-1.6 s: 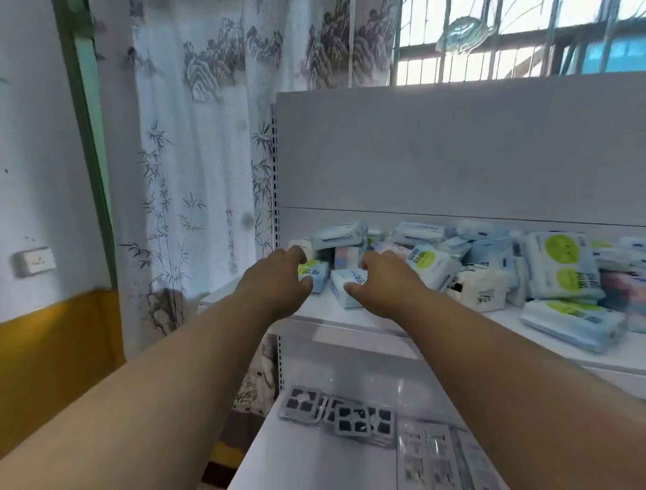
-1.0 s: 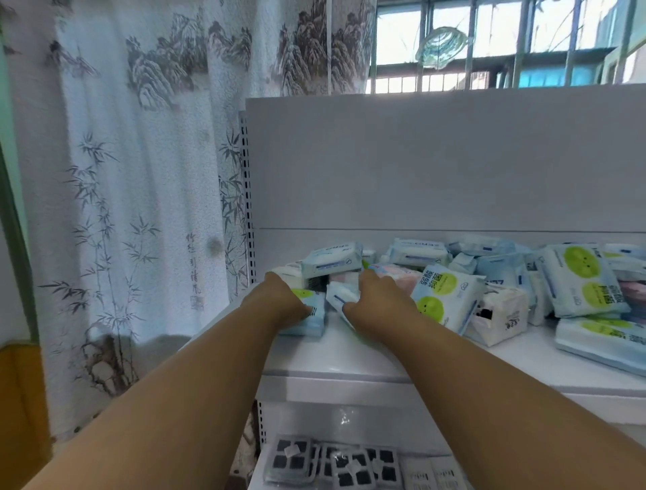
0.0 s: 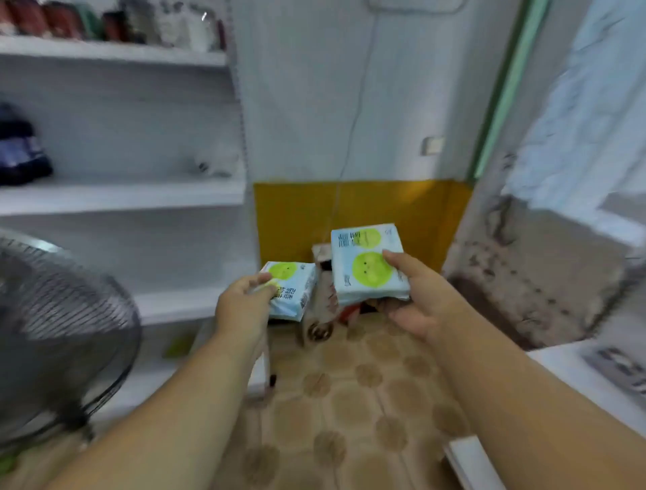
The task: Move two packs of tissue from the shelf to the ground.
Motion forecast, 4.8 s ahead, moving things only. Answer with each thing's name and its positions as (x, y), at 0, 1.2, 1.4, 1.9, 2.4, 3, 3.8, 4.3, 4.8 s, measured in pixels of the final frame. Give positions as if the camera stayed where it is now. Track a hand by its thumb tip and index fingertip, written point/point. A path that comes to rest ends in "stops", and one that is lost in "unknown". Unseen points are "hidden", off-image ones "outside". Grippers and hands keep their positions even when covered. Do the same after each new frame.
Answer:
blue tissue pack with green circles: (287, 288) (272, 485) (272, 485) (274, 485) hidden hidden hidden hidden hidden
blue tissue pack with green circles: (368, 264) (300, 482) (299, 479) (296, 479) hidden hidden hidden hidden hidden
left hand: (276, 291)/(273, 278) outside/(263, 482) outside/(263, 485) outside/(273, 476) (311, 451)/(321, 427) outside outside outside outside
right hand: (379, 254)/(368, 252) (306, 484)/(307, 479) (305, 480)/(308, 473) (301, 479)/(310, 469) (339, 446)/(341, 418) outside outside outside outside

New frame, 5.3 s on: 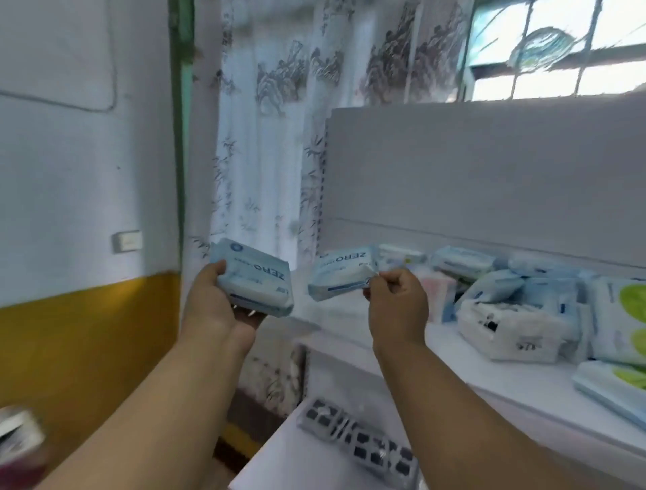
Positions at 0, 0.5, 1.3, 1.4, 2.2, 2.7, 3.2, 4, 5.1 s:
blue ZERO tissue pack: (253, 277) outside outside outside outside hidden hidden hidden hidden
blue ZERO tissue pack: (342, 273) outside outside outside outside stops
blue ZERO tissue pack: (465, 263) hidden hidden hidden hidden hidden hidden hidden (364, 220)
left hand: (224, 265)/(235, 264) outside outside outside outside outside (187, 369)/(187, 340) (400, 258)/(406, 245) (350, 205)/(359, 210)
right hand: (367, 280)/(368, 283) (30, 461)/(7, 463) outside outside outside outside (216, 363)/(237, 315) (431, 260)/(433, 247) (405, 242)/(399, 235)

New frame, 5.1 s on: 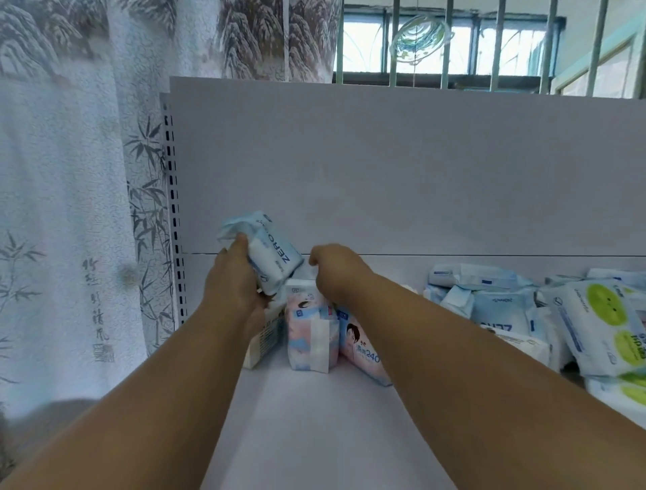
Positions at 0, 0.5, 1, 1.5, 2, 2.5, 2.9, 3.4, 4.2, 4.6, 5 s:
blue ZERO tissue pack: (262, 251) (263, 254) (205, 326) hidden hidden hidden hidden hidden hidden hidden hidden
blue tissue pack with green circles: (306, 273) (312, 281) (281, 265) hidden hidden hidden hidden hidden hidden hidden hidden
blue tissue pack with green circles: (618, 397) (618, 397) (618, 397) (618, 397) (618, 397) (618, 397) (618, 397) (618, 397) (618, 397) (618, 397) (593, 392)
left hand: (243, 234)/(257, 239) (269, 250)/(250, 244) (221, 332)/(191, 315) unknown
right hand: (328, 273)/(315, 263) (330, 272)/(330, 262) (313, 240)/(308, 240) unknown

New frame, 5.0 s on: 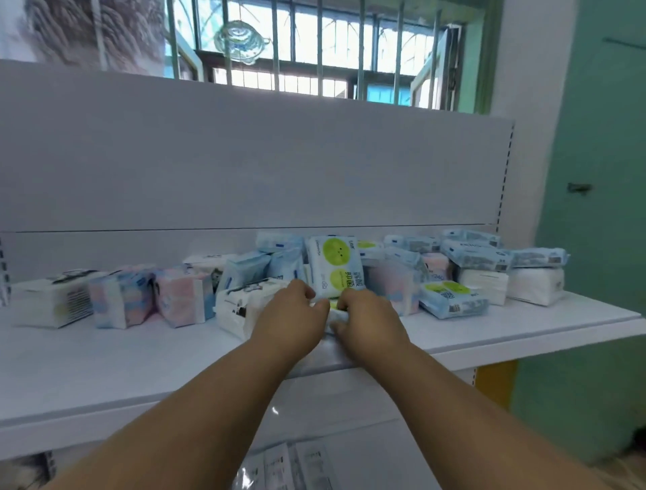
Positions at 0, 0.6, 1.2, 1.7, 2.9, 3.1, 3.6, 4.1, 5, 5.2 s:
blue tissue pack with green circles: (333, 314) (326, 312) (244, 346) hidden hidden hidden hidden hidden hidden hidden
blue tissue pack with green circles: (335, 265) (331, 256) (286, 262) hidden outside outside outside stops
left hand: (325, 295)/(314, 289) (317, 305)/(309, 283) (196, 361)/(175, 337) unknown
right hand: (334, 318)/(340, 309) (328, 266)/(337, 278) (299, 286)/(301, 281) unknown

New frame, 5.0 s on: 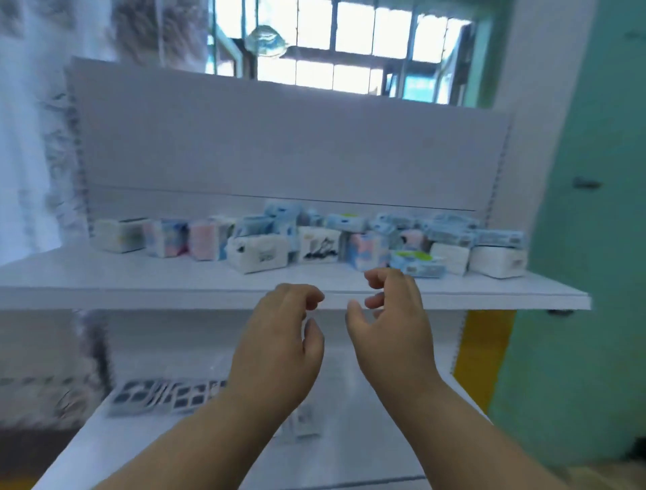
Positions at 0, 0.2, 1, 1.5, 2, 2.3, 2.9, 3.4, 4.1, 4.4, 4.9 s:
blue tissue pack with green circles: (417, 264) (417, 264) (435, 248) (430, 243) (416, 208) (359, 224) hidden hidden outside outside hidden
blue tissue pack with green circles: (449, 234) (449, 234) (449, 234) (444, 227) (432, 210) (408, 224) outside outside outside outside outside
left hand: (310, 322)/(319, 298) (362, 291)/(373, 273) (434, 233)/(423, 236) (431, 243)/(419, 223) (417, 215)/(403, 194) (354, 237)/(337, 214) unknown
right hand: (351, 303)/(361, 277) (394, 291)/(405, 268) (451, 246)/(457, 261) (446, 233)/(443, 219) (448, 202)/(444, 199) (416, 211)/(412, 218) outside outside outside outside outside

